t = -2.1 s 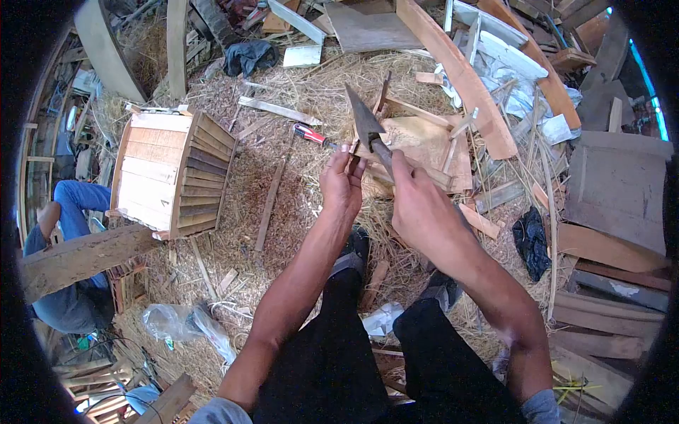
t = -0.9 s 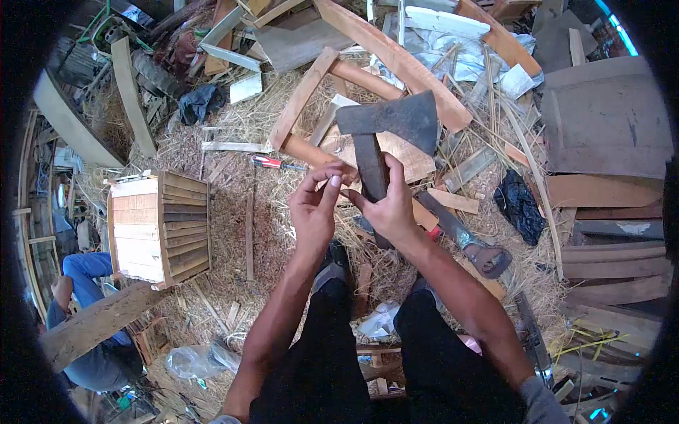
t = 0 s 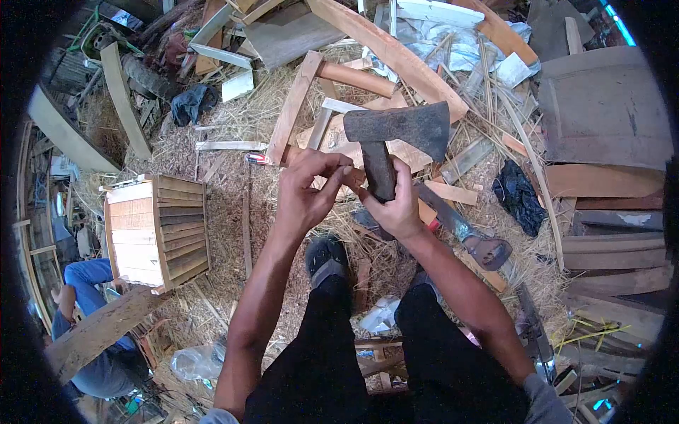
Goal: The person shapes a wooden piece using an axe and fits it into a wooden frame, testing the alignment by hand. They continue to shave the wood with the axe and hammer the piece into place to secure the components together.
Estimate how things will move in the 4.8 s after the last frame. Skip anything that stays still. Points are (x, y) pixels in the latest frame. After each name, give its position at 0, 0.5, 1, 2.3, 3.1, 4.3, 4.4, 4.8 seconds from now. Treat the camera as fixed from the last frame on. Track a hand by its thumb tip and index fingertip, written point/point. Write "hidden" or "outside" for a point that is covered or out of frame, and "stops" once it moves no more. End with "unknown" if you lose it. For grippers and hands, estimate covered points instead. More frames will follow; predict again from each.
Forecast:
axe with dark steel head: (382, 142) (389, 148) (416, 157) (407, 159) (409, 177) (408, 179) (400, 184) (403, 174)
left hand: (345, 171)/(345, 161) (347, 179)/(348, 173) (346, 185)/(350, 175) (351, 181)/(357, 170) (353, 178)/(350, 169) stops
right hand: (358, 192)/(383, 156) (363, 196)/(386, 163) (383, 199)/(408, 167) (382, 207)/(404, 171) (421, 217)/(422, 185) (420, 213)/(415, 187) (419, 214)/(414, 188) (424, 212)/(412, 170)

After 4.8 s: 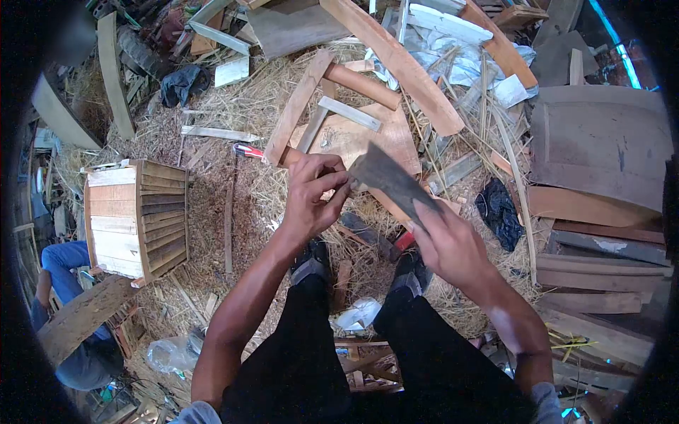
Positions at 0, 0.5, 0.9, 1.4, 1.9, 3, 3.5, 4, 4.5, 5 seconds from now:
axe with dark steel head: (403, 191) (404, 192) (406, 190) (402, 191) (400, 193) (405, 196) (416, 204) (406, 195) (402, 200) (398, 200)
left hand: (349, 186)/(349, 177) (353, 191)/(349, 176) (355, 203)/(349, 177) (355, 203)/(349, 179) (356, 203)/(352, 179) (353, 205)/(356, 157) (354, 188)/(357, 157) (351, 186)/(356, 155) (350, 186)/(354, 150) (347, 193)/(353, 147)
right hand: (418, 229)/(413, 189) (417, 231)/(413, 201) (414, 231)/(414, 203) (414, 229)/(415, 200) (413, 230)/(414, 203) (413, 234)/(416, 208) (414, 238)/(420, 210) (413, 230)/(416, 205) (415, 233)/(408, 200) (415, 235)/(407, 191)

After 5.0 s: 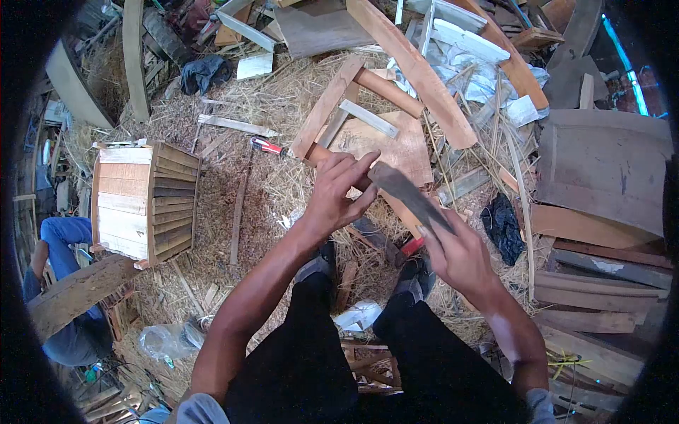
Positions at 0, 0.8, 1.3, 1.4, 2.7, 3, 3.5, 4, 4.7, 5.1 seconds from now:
left hand: (367, 194)/(378, 150) (375, 203)/(372, 183) (372, 202)/(374, 187) (371, 200)/(374, 187) (371, 201)/(374, 187) (373, 204)/(374, 183) (362, 196)/(370, 165) (365, 196)/(369, 164) (372, 200)/(378, 176) (369, 195)/(375, 175)
right hand: (428, 237)/(426, 195) (429, 233)/(431, 204) (428, 237)/(429, 211) (428, 236)/(429, 210) (428, 240)/(426, 203) (428, 241)/(429, 210) (427, 239)/(429, 205) (423, 239)/(418, 201) (428, 235)/(434, 210) (429, 240)/(433, 211)

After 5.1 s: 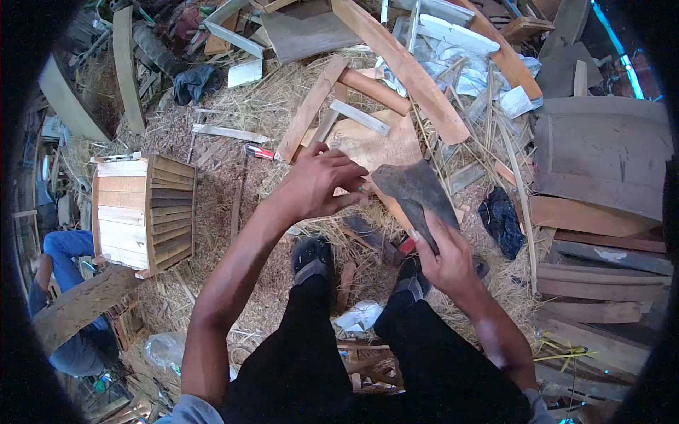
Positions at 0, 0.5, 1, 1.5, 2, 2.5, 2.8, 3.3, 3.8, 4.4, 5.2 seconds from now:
axe with dark steel head: (418, 201) (377, 217) (378, 215) (445, 175) (457, 174) (448, 168) (439, 161) (440, 158) (443, 157) (433, 164) (439, 163)
wooden frame with round rungs: (344, 120) (341, 121) (337, 121) (330, 130) (341, 126) stops
left hand: (358, 196)/(363, 176) (344, 195)/(362, 177) (349, 195)/(360, 174) (386, 181)/(379, 158) (407, 155)/(395, 148) (397, 160)/(395, 153) (395, 158)/(389, 155) (398, 173)/(385, 155) (395, 170)/(386, 157) (396, 174)/(384, 157) (399, 162)/(383, 164)
right hand: (420, 239)/(423, 209) (416, 231)/(393, 211) (421, 225)/(393, 209) (435, 219)/(449, 182) (441, 217)/(457, 189) (437, 213)/(452, 180) (439, 207)/(450, 168) (441, 205)/(451, 165) (447, 207)/(444, 161) (441, 212)/(437, 168) (439, 204)/(445, 166)

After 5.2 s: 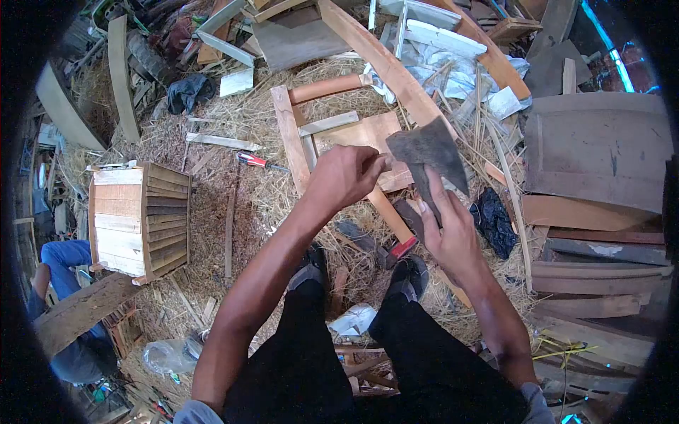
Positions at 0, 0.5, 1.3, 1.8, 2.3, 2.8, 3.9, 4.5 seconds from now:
axe with dark steel head: (423, 165) (421, 165) (423, 160) (410, 157) (406, 159) (421, 155) (443, 150) (416, 156)
wooden frame with round rungs: (325, 131) (325, 132) (325, 131) (324, 130) (325, 130) (325, 131) (361, 106) (359, 120)
left hand: (386, 166)/(370, 168) (382, 160)/(369, 165) (379, 160)/(371, 165) (375, 161)/(369, 163) (376, 161)/(372, 159) (375, 164)/(370, 160) (337, 174)/(353, 158) (322, 175)/(301, 132)
right hand: (425, 206)/(429, 168) (427, 208)/(430, 176) (433, 204)/(427, 161) (433, 208)/(418, 166) (432, 207)/(417, 166) (429, 204)/(418, 160) (440, 207)/(449, 156) (413, 211)/(423, 163)

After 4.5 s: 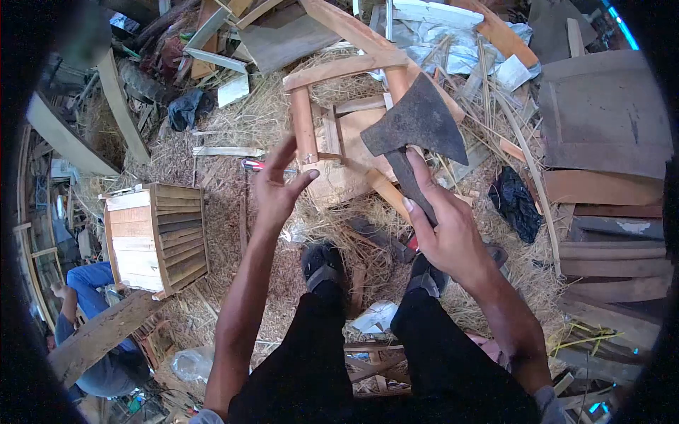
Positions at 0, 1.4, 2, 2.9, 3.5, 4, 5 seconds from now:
axe with dark steel head: (408, 143) (354, 165) (361, 159) (345, 159) (347, 164) (354, 153) (367, 177)
wooden frame with round rungs: (350, 111) (354, 111) (354, 109) (355, 111) (357, 110) (359, 110) (360, 123)
left hand: (318, 175)/(291, 133) (331, 168)/(333, 153) (331, 169)/(334, 156) (332, 168)/(334, 154) (332, 168)/(334, 154) (333, 168)/(336, 155) (339, 190)/(340, 174)
right hand: (413, 206)/(416, 150) (374, 205)/(364, 170) (380, 202)/(359, 155) (382, 200)/(358, 155) (383, 202)/(359, 155) (381, 194)/(357, 145) (382, 219)/(373, 178)

